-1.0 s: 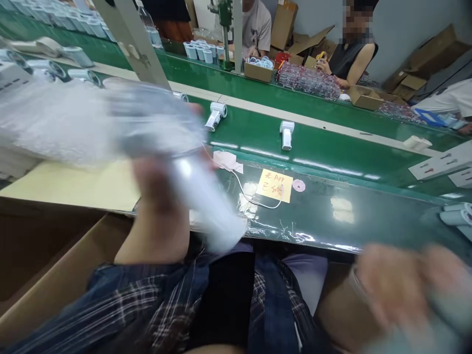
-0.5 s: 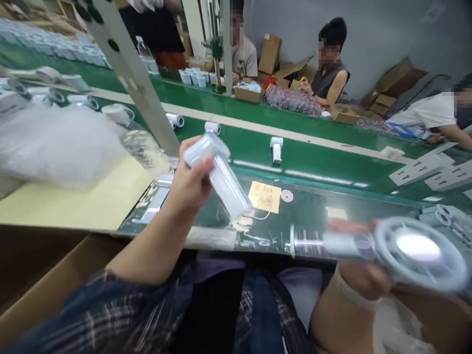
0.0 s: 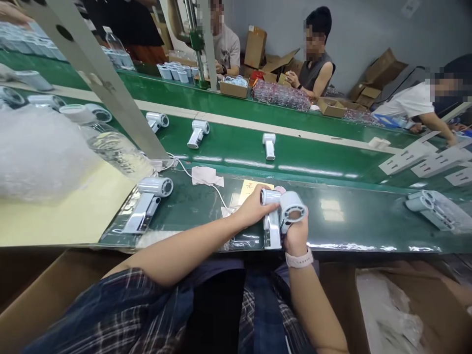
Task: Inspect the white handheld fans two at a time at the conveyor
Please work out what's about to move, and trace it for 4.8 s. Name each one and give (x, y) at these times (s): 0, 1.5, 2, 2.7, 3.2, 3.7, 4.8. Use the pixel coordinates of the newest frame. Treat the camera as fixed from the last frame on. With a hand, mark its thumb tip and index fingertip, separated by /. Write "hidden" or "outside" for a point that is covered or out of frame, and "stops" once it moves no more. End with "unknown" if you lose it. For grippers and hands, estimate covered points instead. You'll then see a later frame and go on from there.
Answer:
white handheld fan: (271, 214) (374, 192) stops
white handheld fan: (269, 146) (269, 146) (245, 136) (192, 126) (153, 157) (217, 167) (206, 158)
white handheld fan: (198, 133) (198, 133) (198, 133) (198, 131) (231, 173) (235, 173) (205, 162)
white charging cable: (221, 200) (221, 200) (221, 200) (221, 200) (221, 200) (249, 217) (217, 229)
left hand: (278, 206)/(270, 192) (258, 194)/(260, 185) (259, 199)/(262, 188) (257, 181)/(258, 163) (237, 165)/(249, 169) (240, 162)/(252, 174) (212, 150)/(234, 171)

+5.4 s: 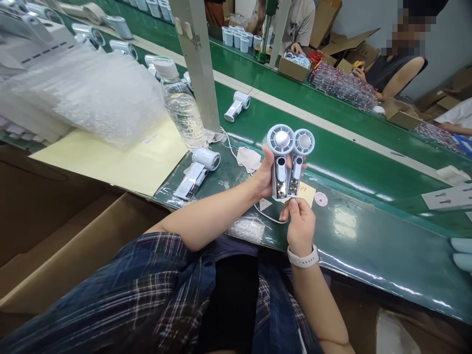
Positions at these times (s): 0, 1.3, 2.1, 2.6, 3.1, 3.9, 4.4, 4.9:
white handheld fan: (299, 157) (361, 210) (349, 205) (339, 208) (341, 210) (345, 212) (351, 215) (348, 218)
white handheld fan: (280, 155) (310, 175) (312, 177) (310, 179) (311, 182) (320, 191) (321, 201) (311, 190)
white charging cable: (268, 217) (287, 216) stops
left hand: (269, 134)/(286, 165) (311, 202)/(308, 180) (309, 203)/(309, 184) (312, 196)/(307, 183) (314, 199)/(311, 185) (312, 192)/(307, 188) (315, 219)/(317, 208) (299, 198)/(310, 188)
right hand: (291, 197)/(287, 210) (329, 216)/(330, 206) (319, 215)/(322, 204) (318, 213)/(314, 206) (321, 213)/(318, 205) (341, 216)/(326, 208) (347, 218)/(330, 212) (349, 220)/(333, 213)

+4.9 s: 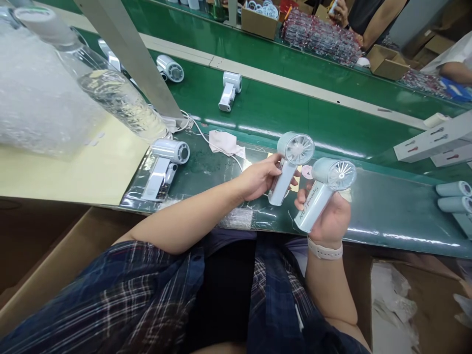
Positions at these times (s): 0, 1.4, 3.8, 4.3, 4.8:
white handheld fan: (326, 188) (328, 193) hidden (368, 224) (340, 197)
white handheld fan: (291, 163) (302, 172) hidden (298, 185) (311, 184)
left hand: (281, 175)/(292, 162) (297, 182)/(293, 171) unknown
right hand: (335, 188)/(318, 183) (332, 189)/(326, 178) unknown

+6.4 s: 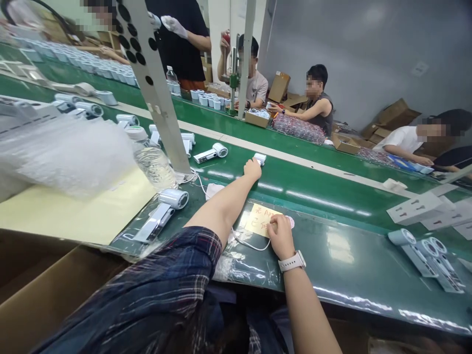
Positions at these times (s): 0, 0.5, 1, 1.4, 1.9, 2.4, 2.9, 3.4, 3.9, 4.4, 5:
white handheld fan: (258, 161) (227, 157) (258, 167) (248, 185) (243, 184) (242, 184) (246, 189) (243, 191) (271, 217) stops
white handheld fan: (212, 152) (218, 152) (250, 172) (208, 191) (222, 188) (211, 187) (225, 196) (229, 193) (247, 195) (255, 197) (258, 203)
white charging cable: (249, 246) (246, 244) (249, 240) (226, 256) (210, 255) (217, 245) (221, 255) (248, 243) (227, 209) stops
left hand: (262, 169)/(256, 163) (230, 166)/(220, 158) (261, 172)/(256, 170) (219, 169)/(247, 188) (222, 185)/(242, 199) (207, 177)/(235, 197) (211, 195)/(241, 207) (232, 194)/(254, 194) (251, 201)/(257, 202) (261, 223)/(261, 205) (262, 228)/(261, 211)
right hand: (270, 225)/(269, 226) (268, 225)/(269, 226) (273, 218)/(274, 219) (248, 233)/(246, 234) (243, 227)/(237, 240) (245, 227)/(243, 245) (250, 229)/(248, 246) (274, 223)/(271, 223) (277, 233)/(283, 221) (277, 235)/(282, 223) (277, 237)/(281, 224)

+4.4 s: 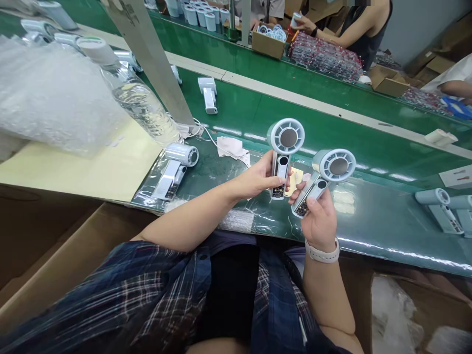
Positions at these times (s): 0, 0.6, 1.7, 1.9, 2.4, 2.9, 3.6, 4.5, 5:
white handheld fan: (327, 177) (326, 180) (316, 182) (314, 182) (312, 184) (318, 185) (315, 190) (329, 197) (324, 197)
white handheld fan: (283, 150) (286, 158) (285, 158) (285, 158) (291, 164) (290, 166) (285, 167) (297, 178) (298, 179)
left hand: (290, 181)/(286, 161) (290, 187)/(287, 168) (290, 179)/(285, 166) (291, 179)/(286, 164) (287, 166)/(282, 165) (292, 188)/(293, 167) (279, 173)/(285, 166) (294, 188)/(291, 175) (295, 191)/(290, 176)
right hand: (307, 195)/(311, 181) (308, 197)/(310, 183) (313, 192)/(302, 188) (312, 192)/(302, 187) (321, 185)/(300, 183) (320, 190)/(309, 181) (314, 199)/(306, 194) (341, 196)/(324, 190) (328, 194)/(322, 187)

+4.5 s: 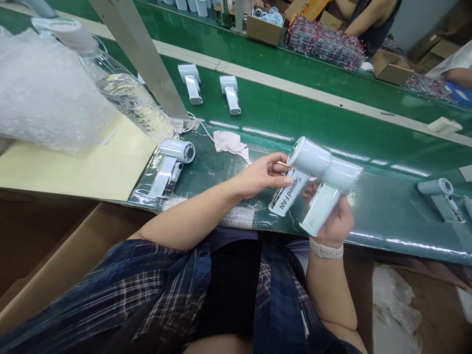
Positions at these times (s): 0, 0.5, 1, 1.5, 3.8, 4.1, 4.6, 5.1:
white handheld fan: (332, 191) (327, 190) (322, 203) (326, 215) hidden (336, 202) (341, 193) (343, 190)
white handheld fan: (299, 172) (300, 173) (293, 182) (295, 190) (249, 215) (304, 192) (321, 191) (327, 186)
left hand: (296, 183)/(292, 169) (297, 185)/(291, 170) (293, 179)/(297, 172) (291, 191)/(298, 183) (270, 177)/(264, 143) (319, 187)/(308, 168) (318, 179)/(313, 170) (312, 185)/(311, 172)
right hand: (345, 189)/(326, 183) (331, 188)/(324, 180) (297, 208)/(324, 187) (300, 217)/(332, 193) unknown

